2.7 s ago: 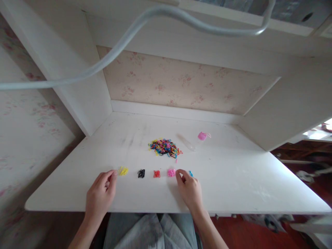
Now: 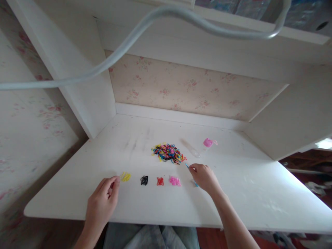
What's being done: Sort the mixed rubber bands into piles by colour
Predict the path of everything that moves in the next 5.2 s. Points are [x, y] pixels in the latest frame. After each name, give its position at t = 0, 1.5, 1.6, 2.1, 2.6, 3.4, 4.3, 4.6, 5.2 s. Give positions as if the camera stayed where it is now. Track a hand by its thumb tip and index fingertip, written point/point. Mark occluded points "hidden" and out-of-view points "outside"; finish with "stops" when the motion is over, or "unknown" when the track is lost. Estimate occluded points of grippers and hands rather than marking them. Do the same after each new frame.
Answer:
blue rubber band: [187, 165] [190, 181] [189, 180] hidden hidden hidden hidden hidden hidden
blue rubber band: hidden hidden hidden hidden hidden [193, 173] [193, 183] stops
left hand: [118, 184]/[119, 181] [120, 184]/[119, 181] [120, 185]/[119, 182] [119, 184]/[119, 182] [119, 185]/[120, 182] [129, 186]/[130, 183] [175, 164]/[173, 164] [174, 163]/[173, 164] [178, 159]/[178, 160]
right hand: [192, 169]/[190, 173] [191, 184]/[190, 186] [190, 183]/[190, 187] [184, 166]/[182, 165] [182, 161]/[182, 164] [196, 171]/[193, 173] [198, 186]/[193, 187] [201, 183]/[195, 184] [204, 184]/[198, 184]

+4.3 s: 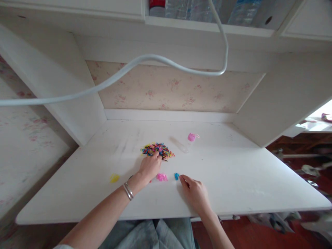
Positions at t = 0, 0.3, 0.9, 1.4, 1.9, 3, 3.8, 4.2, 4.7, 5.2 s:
left hand: [161, 160]/[160, 161] [160, 159]/[161, 161] [162, 155]/[163, 156] [180, 177]/[179, 179] [151, 166]/[153, 165] [115, 182]/[116, 180] [96, 180]/[96, 189] [97, 181]/[99, 187] stops
right hand: [182, 178]/[179, 180] [185, 175]/[182, 177] [187, 175]/[183, 177] [187, 175]/[183, 179] [184, 180]/[183, 182] [181, 181]/[181, 183] [167, 157]/[170, 160] [168, 158]/[169, 161] [167, 158]/[168, 160] [169, 156]/[168, 158]

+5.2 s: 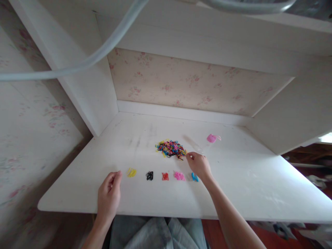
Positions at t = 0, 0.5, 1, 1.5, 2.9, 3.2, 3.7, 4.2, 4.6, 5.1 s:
yellow rubber band: [186, 154] [175, 158] [170, 169] [130, 170] hidden hidden hidden hidden hidden hidden
left hand: [121, 174]/[120, 182] [121, 174]/[122, 180] [122, 174]/[122, 181] [117, 174]/[118, 182] [128, 172]/[128, 171] [127, 172]/[127, 170] [128, 173]/[129, 170] [128, 173]/[127, 171] [128, 173]/[127, 172] [127, 175]/[125, 174]
right hand: [187, 155]/[185, 157] [176, 161]/[174, 166] [171, 173]/[168, 178] [135, 173]/[137, 173] [166, 204]/[161, 209] [167, 202]/[161, 207] [167, 202]/[161, 206] [166, 203]/[162, 208] [163, 204]/[159, 210] [162, 204]/[159, 209]

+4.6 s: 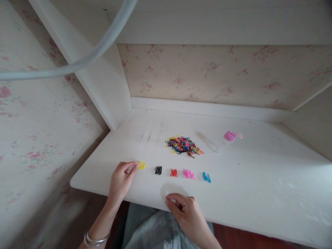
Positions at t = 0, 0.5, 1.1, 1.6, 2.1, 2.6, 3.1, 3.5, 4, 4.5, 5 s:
left hand: [137, 166]/[137, 164] [136, 167]/[135, 166] [134, 166]/[136, 163] [134, 164]/[135, 161] [181, 180]/[182, 177] [194, 175]/[195, 177] [163, 172]/[161, 169] [144, 166]/[139, 159] stops
right hand: [168, 200]/[165, 205] [168, 200]/[165, 204] [168, 199]/[165, 205] [166, 199]/[165, 204] [207, 198]/[202, 197] [217, 198]/[210, 197] [215, 199]/[210, 196] [210, 197]/[206, 195] [210, 189]/[206, 190] [197, 155]/[195, 156] [194, 152]/[193, 154]

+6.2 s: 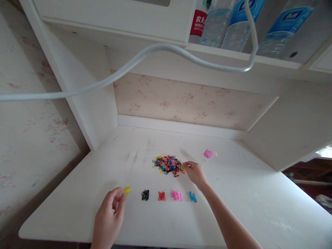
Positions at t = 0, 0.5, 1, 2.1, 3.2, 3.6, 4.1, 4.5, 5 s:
yellow rubber band: [183, 165] [163, 199] hidden hidden hidden hidden hidden hidden hidden
left hand: [125, 195]/[122, 192] [139, 210]/[137, 205] unknown
right hand: [184, 164]/[182, 167] [165, 194]/[163, 203] [172, 214]/[165, 215] [206, 207]/[202, 203] stops

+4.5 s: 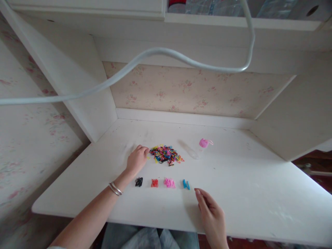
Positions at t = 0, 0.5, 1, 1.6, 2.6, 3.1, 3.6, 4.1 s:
black rubber band: hidden hidden hidden [155, 159] [154, 188] [144, 180] [139, 178] [138, 179]
left hand: [148, 150]/[148, 152] [148, 150]/[149, 152] [150, 150]/[150, 152] [154, 158]/[154, 160] [132, 188]/[133, 186] stops
right hand: [196, 194]/[194, 191] [196, 194]/[194, 191] [196, 194]/[194, 191] [179, 182]/[178, 180] [155, 194]/[154, 194] [147, 188]/[144, 188] [143, 187]/[139, 183] [143, 187]/[139, 184]

